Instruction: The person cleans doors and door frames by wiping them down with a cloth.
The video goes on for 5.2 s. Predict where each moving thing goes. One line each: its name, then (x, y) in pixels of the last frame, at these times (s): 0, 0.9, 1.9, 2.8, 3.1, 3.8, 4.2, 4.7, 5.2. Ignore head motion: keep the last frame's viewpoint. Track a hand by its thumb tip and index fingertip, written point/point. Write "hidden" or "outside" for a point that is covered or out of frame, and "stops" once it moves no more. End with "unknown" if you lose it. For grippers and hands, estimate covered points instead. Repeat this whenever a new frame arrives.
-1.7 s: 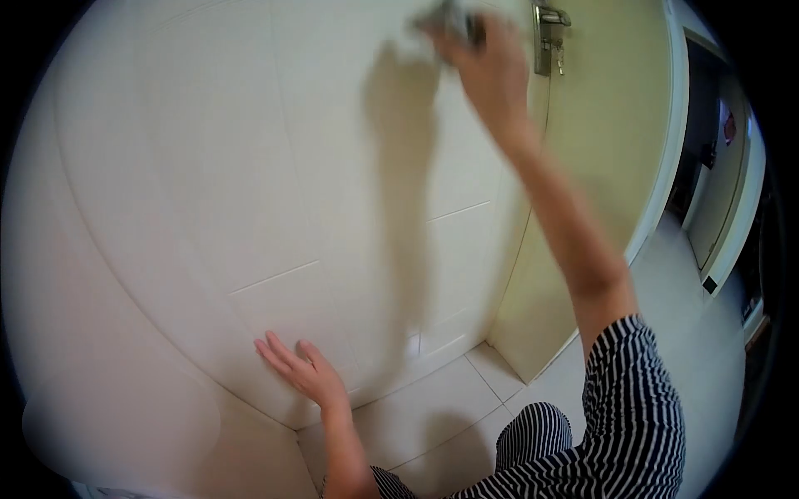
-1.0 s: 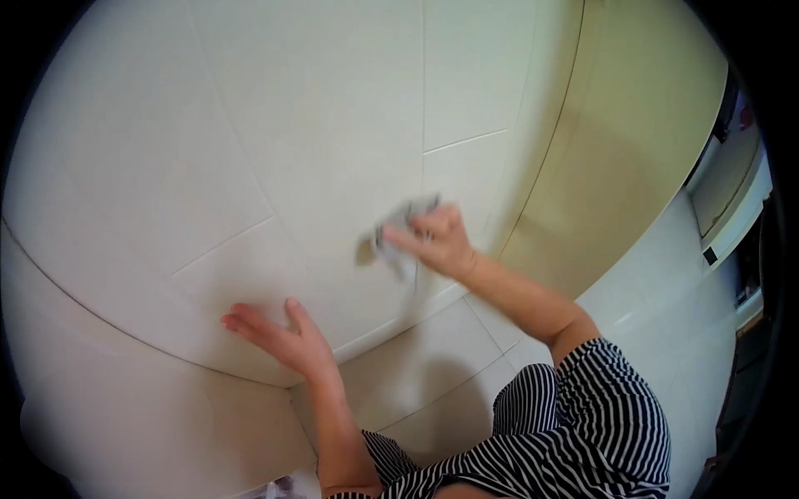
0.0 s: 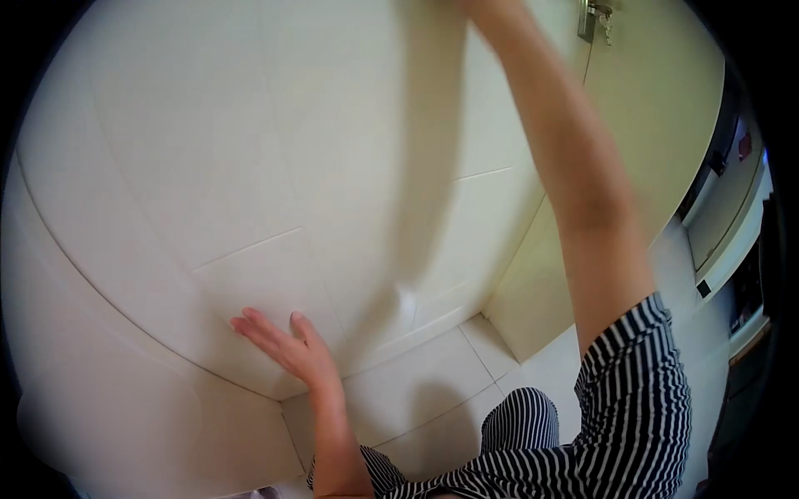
gray cleaning cloth: (359, 219) (286, 79) (377, 275) (259, 176) (336, 312) (265, 287) (228, 272) (198, 262) (202, 276)
left hand: (292, 317)/(246, 309) (269, 282)/(223, 267) (263, 267)/(221, 226) (253, 271)/(207, 225) (248, 269)/(213, 224) unknown
right hand: outside (325, 86)/(282, 70) (393, 284)/(375, 287) (292, 186)/(253, 178) (347, 316)/(335, 318) unknown

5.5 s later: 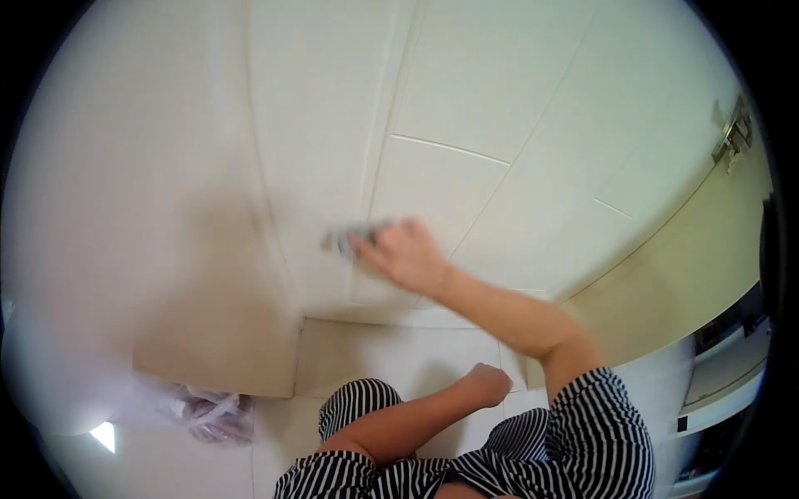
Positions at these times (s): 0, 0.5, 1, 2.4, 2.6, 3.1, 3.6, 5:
gray cleaning cloth: (353, 238) (309, 172) hidden hidden (292, 227) (277, 190) hidden (435, 310)
right hand: (381, 255)/(360, 242) (353, 186)/(321, 168) outside unknown

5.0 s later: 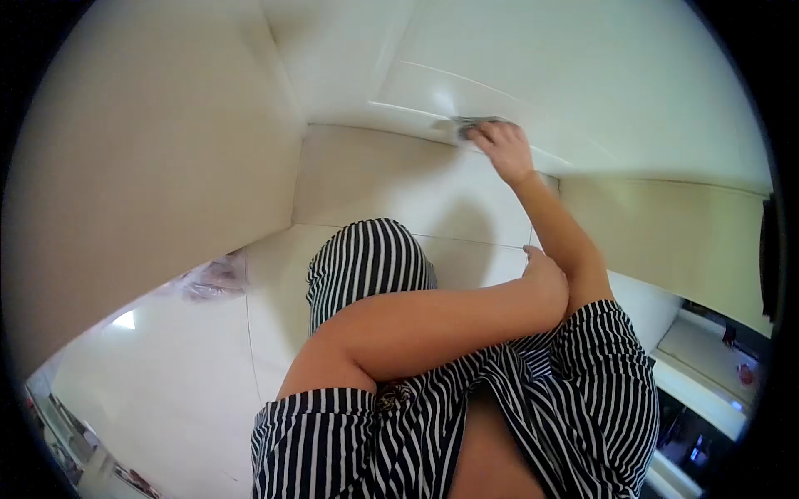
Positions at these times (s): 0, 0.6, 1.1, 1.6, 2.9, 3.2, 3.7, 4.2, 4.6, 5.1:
gray cleaning cloth: (474, 126) (386, 111) (523, 160) (397, 128) (476, 145) (557, 165) (342, 108) (516, 142) (334, 98) (407, 135)
left hand: (540, 313)/(541, 297) (563, 281)/(559, 273) (550, 294)/(549, 283) (555, 295)/(559, 282) (537, 302)/(540, 276) (527, 314)/(531, 284) (586, 263)/(586, 242) (567, 284)/(565, 267) (577, 264)/(579, 241) (561, 278)/(558, 264)
right hand: (487, 143)/(476, 130) (387, 122)/(393, 119) (546, 158)/(543, 154) (396, 139)/(400, 138) (488, 147)/(501, 143) (565, 162)/(572, 168) (376, 90)/(370, 86) (536, 148)/(528, 140) (335, 106)/(342, 108) (420, 133)/(431, 122)

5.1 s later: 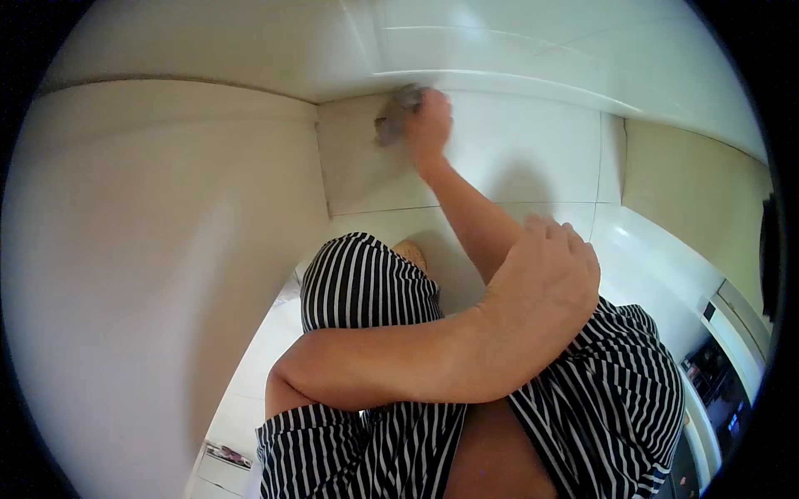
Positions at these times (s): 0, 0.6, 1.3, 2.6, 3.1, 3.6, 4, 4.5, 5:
gray cleaning cloth: (397, 114) (400, 233) (598, 258) (551, 315) (629, 358) (711, 302) (753, 229) (750, 207) (755, 218)
left hand: (565, 283)/(563, 264) (566, 285)/(571, 259) (617, 297)/(633, 240) (564, 283)/(562, 291) (628, 302)/(640, 284) (699, 323)/(708, 315) (756, 218)/(757, 230) (751, 199)/(754, 207) (758, 217)/(754, 219)
right hand: (410, 108)/(420, 92) (403, 245)/(394, 242) (608, 236)/(586, 231) (564, 311)/(551, 296) (640, 349)/(646, 329) (722, 320)/(731, 311) (595, 406)/(588, 407) (660, 337)/(654, 340) (753, 241)/(753, 233)

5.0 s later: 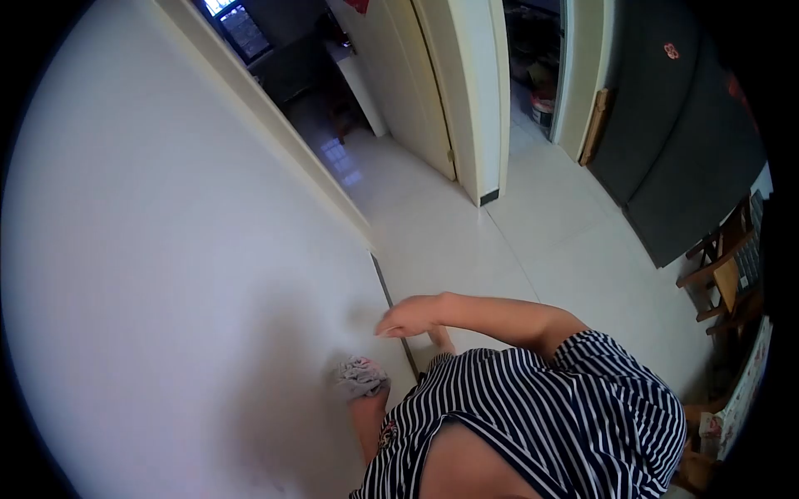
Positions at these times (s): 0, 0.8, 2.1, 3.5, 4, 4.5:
gray cleaning cloth: (361, 378) (358, 370) (340, 419) (242, 178) (231, 150) (226, 120)
glass casement window sash: hidden hidden (263, 41) (263, 41) outside (249, 1)
left hand: (351, 368)/(361, 361) (335, 360)/(346, 356) (326, 424)/(341, 415) (226, 177)/(239, 167) (221, 150)/(229, 143) (219, 121)/(225, 116)
right hand: (394, 336)/(380, 333) (550, 329)/(550, 325) (435, 289)/(433, 287) outside outside outside

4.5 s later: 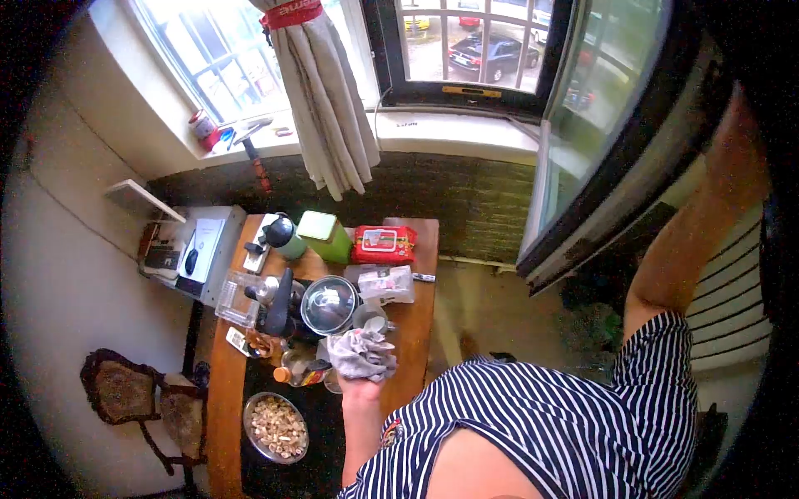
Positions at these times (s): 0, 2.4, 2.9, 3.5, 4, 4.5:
gray cleaning cloth: (361, 353) hidden hidden (365, 310) (405, 487) (367, 498)
glass casement window sash: (605, 112) hidden hidden outside outside hidden

